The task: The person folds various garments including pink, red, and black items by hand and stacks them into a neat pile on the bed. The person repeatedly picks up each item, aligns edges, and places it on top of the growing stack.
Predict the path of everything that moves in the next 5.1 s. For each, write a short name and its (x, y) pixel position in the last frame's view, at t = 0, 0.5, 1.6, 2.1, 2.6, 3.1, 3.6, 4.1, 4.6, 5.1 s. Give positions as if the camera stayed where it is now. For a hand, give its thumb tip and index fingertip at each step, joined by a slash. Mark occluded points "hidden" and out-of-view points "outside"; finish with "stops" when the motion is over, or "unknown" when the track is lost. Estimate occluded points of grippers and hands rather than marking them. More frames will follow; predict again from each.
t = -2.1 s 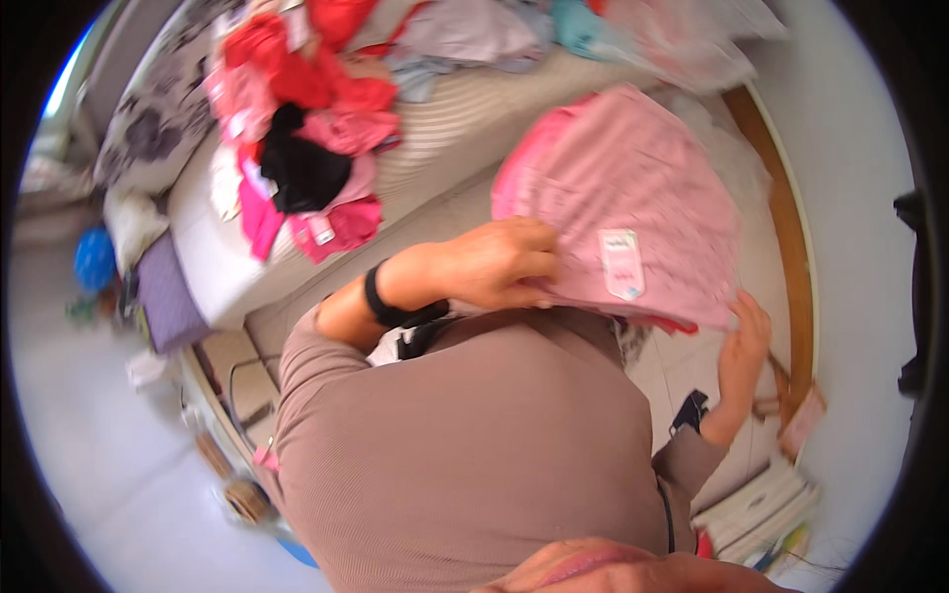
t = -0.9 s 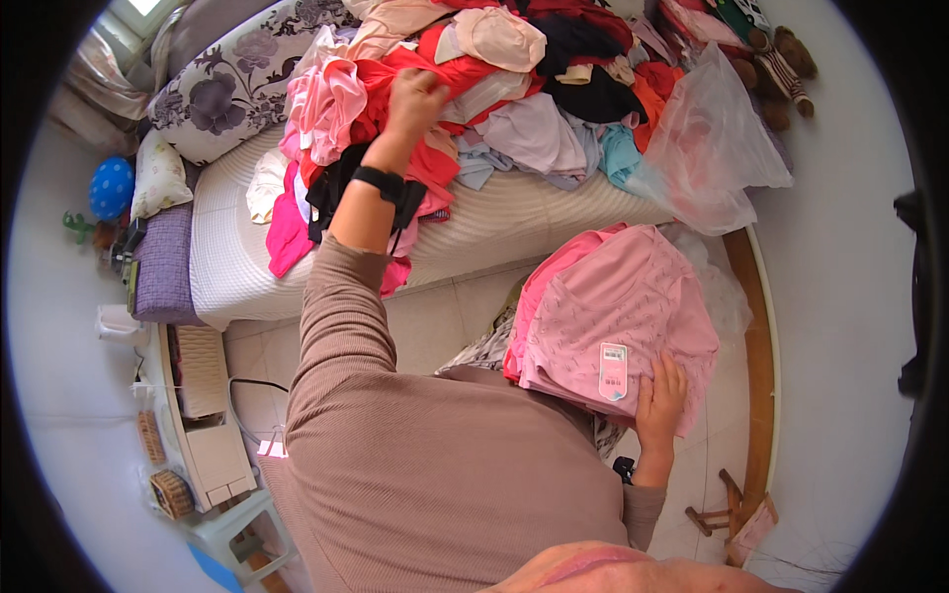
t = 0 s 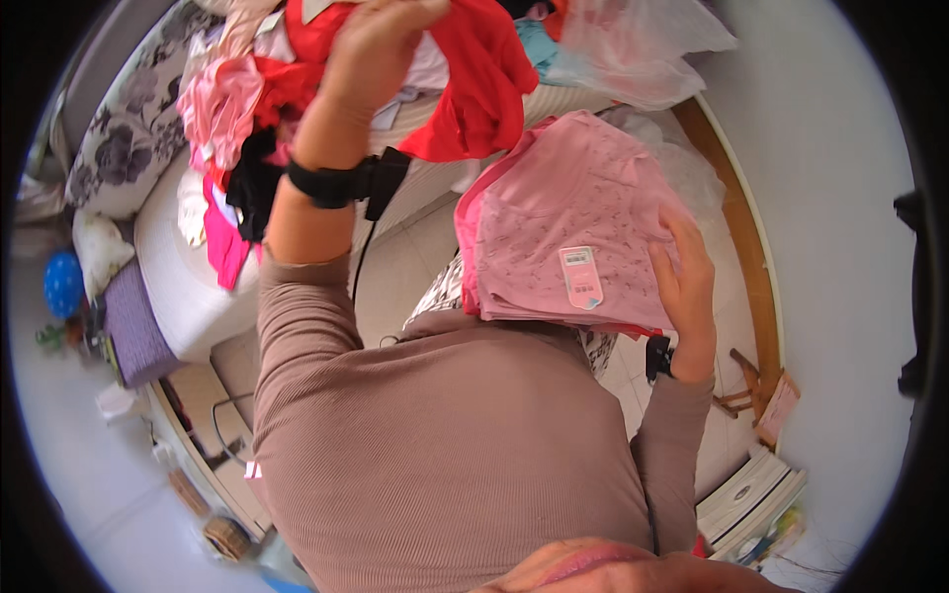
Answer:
red underwear with round white tag: (474, 82) (547, 96) (587, 236) (597, 243) (599, 194) (707, 137) (632, 234) (603, 227) (587, 216) (660, 173)
left hand: (414, 10)/outside outside (472, 152)/(487, 126) (551, 213)/(568, 204) (661, 118)/(667, 112) outside (470, 162)/(506, 165) (587, 290)/(615, 271) (604, 338)/(617, 331) (431, 96)/(422, 61)
right hand: (654, 245)/(663, 211) (629, 166)/(620, 132) (687, 259)/(688, 246) (631, 313)/(650, 293) (622, 240)/(670, 205) (866, 210)/(860, 177) (670, 369)/(665, 343) (688, 277)/(681, 268) (640, 158)/(630, 130) (809, 172)/(800, 160)

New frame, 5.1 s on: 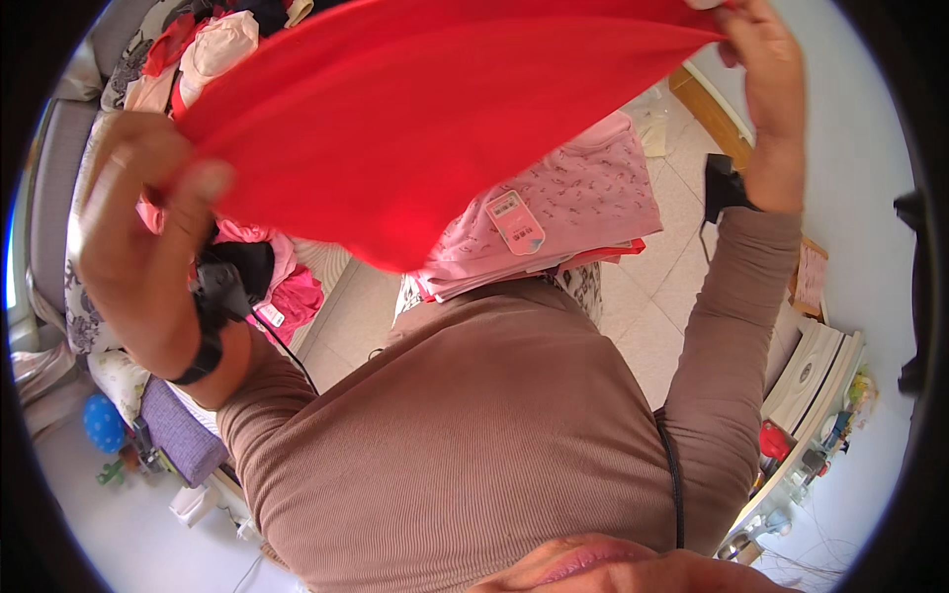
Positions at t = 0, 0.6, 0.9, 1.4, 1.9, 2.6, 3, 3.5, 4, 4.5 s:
red underwear with round white tag: (430, 111) (511, 2) (517, 159) (482, 177) (476, 203) stops
light pink patterned underwear with long tag: (160, 211) (160, 211) (160, 211) (160, 211) (159, 211) (259, 177) (477, 132) (467, 120) (376, 42) (535, 167)
left hand: (227, 173)/(200, 155) (226, 25)/(217, 17) (412, 283)/(407, 277) (461, 277)/(470, 250) (196, 208)/(183, 203) (210, 32)/(228, 14) (405, 137)/(399, 118) (397, 224)/(392, 190) (221, 51)/(231, 21) (447, 282)/(465, 263)
right hand: (722, 12)/(705, 3) (804, 56)/(797, 38) (682, 222)/(677, 207) (672, 212)/(667, 192) (656, 197)/(650, 179) (493, 185)/(479, 116) (580, 148)/(568, 133) (561, 106)/(545, 94) outside (666, 229)/(658, 217)

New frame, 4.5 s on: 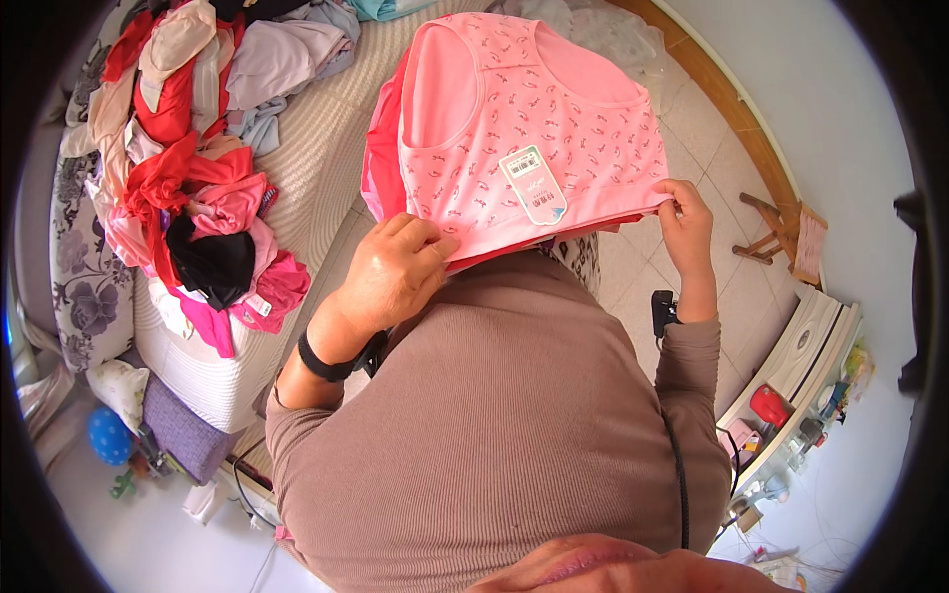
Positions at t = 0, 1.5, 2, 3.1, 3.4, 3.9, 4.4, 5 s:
light pink patterned underwear with long tag: (526, 133) (530, 162) stops
red underwear with purple tag: (163, 185) (132, 171) outside (501, 114) (501, 121) (511, 113) (479, 109) (473, 112)
right hand: (668, 197)/(659, 184) (634, 138)/(618, 119) (491, 73)/(501, 20) (582, 148)/(588, 124) (625, 87)/(624, 64) (617, 102)/(619, 81) (593, 113)/(591, 82) (667, 134)/(672, 95)

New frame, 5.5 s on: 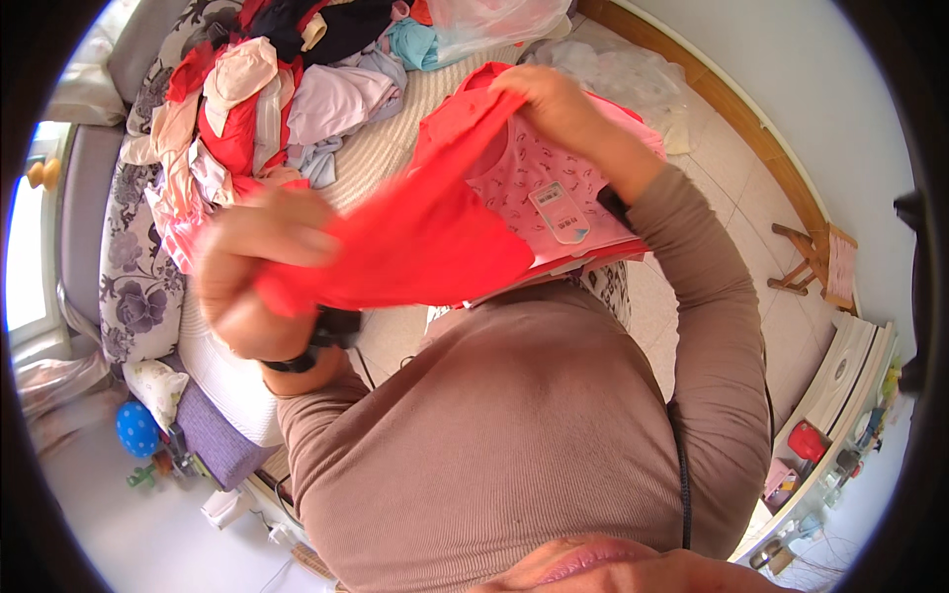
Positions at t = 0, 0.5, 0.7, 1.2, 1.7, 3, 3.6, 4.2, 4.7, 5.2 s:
red underwear with purple tag: (423, 215) (489, 70) (503, 61) (540, 179) (517, 191) stops
light pink patterned underwear with round tag: (188, 234) (188, 234) (188, 234) (188, 234) (190, 243) (465, 134) (530, 160) (485, 195) (344, 160) (457, 35)
left hand: (277, 285)/(295, 247) (200, 41)/(210, 9) (301, 165)/(306, 143) (440, 302)/(459, 298) (231, 211)/(214, 208) (305, 175)/(302, 159) (482, 141)/(493, 97) (455, 269)/(469, 260) (164, 195)/(161, 171) (170, 80)/(175, 77)
right hand: (507, 102)/(488, 83) outside (758, 73)/(758, 60) (694, 235)/(690, 224) (725, 194)/(716, 178) (624, 125)/(613, 79) (621, 241)/(611, 199) (595, 225)/(578, 168) (517, 138)/(508, 130) (738, 38)/(734, 25)

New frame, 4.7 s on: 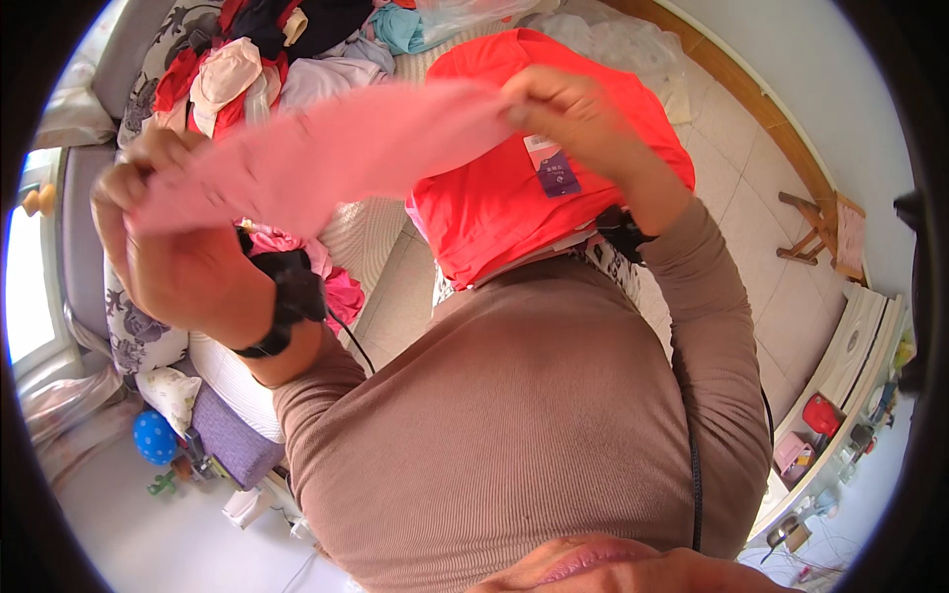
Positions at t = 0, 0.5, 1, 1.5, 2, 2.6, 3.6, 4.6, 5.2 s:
light pink patterned underwear with round tag: (326, 148) (433, 9) (531, 132) (528, 127) (529, 142) (484, 54) stops
bright pink underwear with white tag: (195, 252) (195, 252) (195, 252) (195, 252) (195, 252) (197, 247) (195, 240) (415, 99) (505, 148)
left hand: (147, 205)/(142, 182) (147, 92)/(150, 89) (430, 213)/(426, 193) (499, 215)/(491, 199) (496, 260)/(493, 248) (227, 241)/(223, 233) (192, 213)/(195, 211) (316, 98)/(294, 48) (452, 261)/(438, 228)
right hand: (507, 111)/(497, 104) outside (653, 199)/(642, 185) (644, 186)/(635, 177) (648, 193)/(637, 187) (653, 171)/(648, 168) (638, 169)/(633, 164) (663, 156)/(609, 123) (627, 142)/(628, 116)

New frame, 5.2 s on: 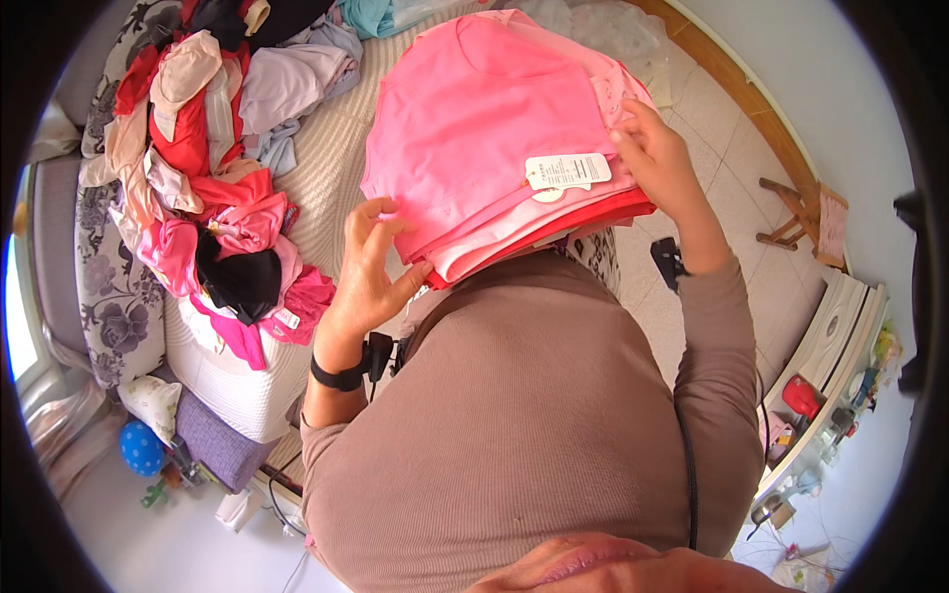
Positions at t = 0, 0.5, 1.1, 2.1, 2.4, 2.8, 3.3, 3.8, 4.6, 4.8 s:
bright pink underwear with white tag: (482, 141) (420, 66) (504, 141) stops
bright pink underwear with yellow tag: (172, 255) (172, 255) (172, 255) (170, 251) (160, 254) (128, 223) (130, 132) (195, 265) (519, 109) (517, 68)
deep pink underwear: hidden hidden hidden hidden hidden (222, 214) (253, 116) (226, 87) (259, 93) (259, 93)
left hand: (426, 262)/(411, 228) (265, 149)/(264, 135) (336, 167)/(329, 158) (183, 213)/(188, 222) (154, 225)/(154, 236) (63, 252)/(69, 245) (50, 149)/(56, 134) (72, 225)/(41, 231) (417, 197)/(429, 172) (330, 143)/(339, 121)
right hand: (613, 134)/(613, 105) outside (699, 162)/(696, 150) (677, 167)/(673, 157) (673, 164)/(669, 154) (661, 148)/(655, 140) (559, 153)/(547, 106) (476, 179)/(456, 149) (627, 111)/(628, 66) (632, 25)/outside

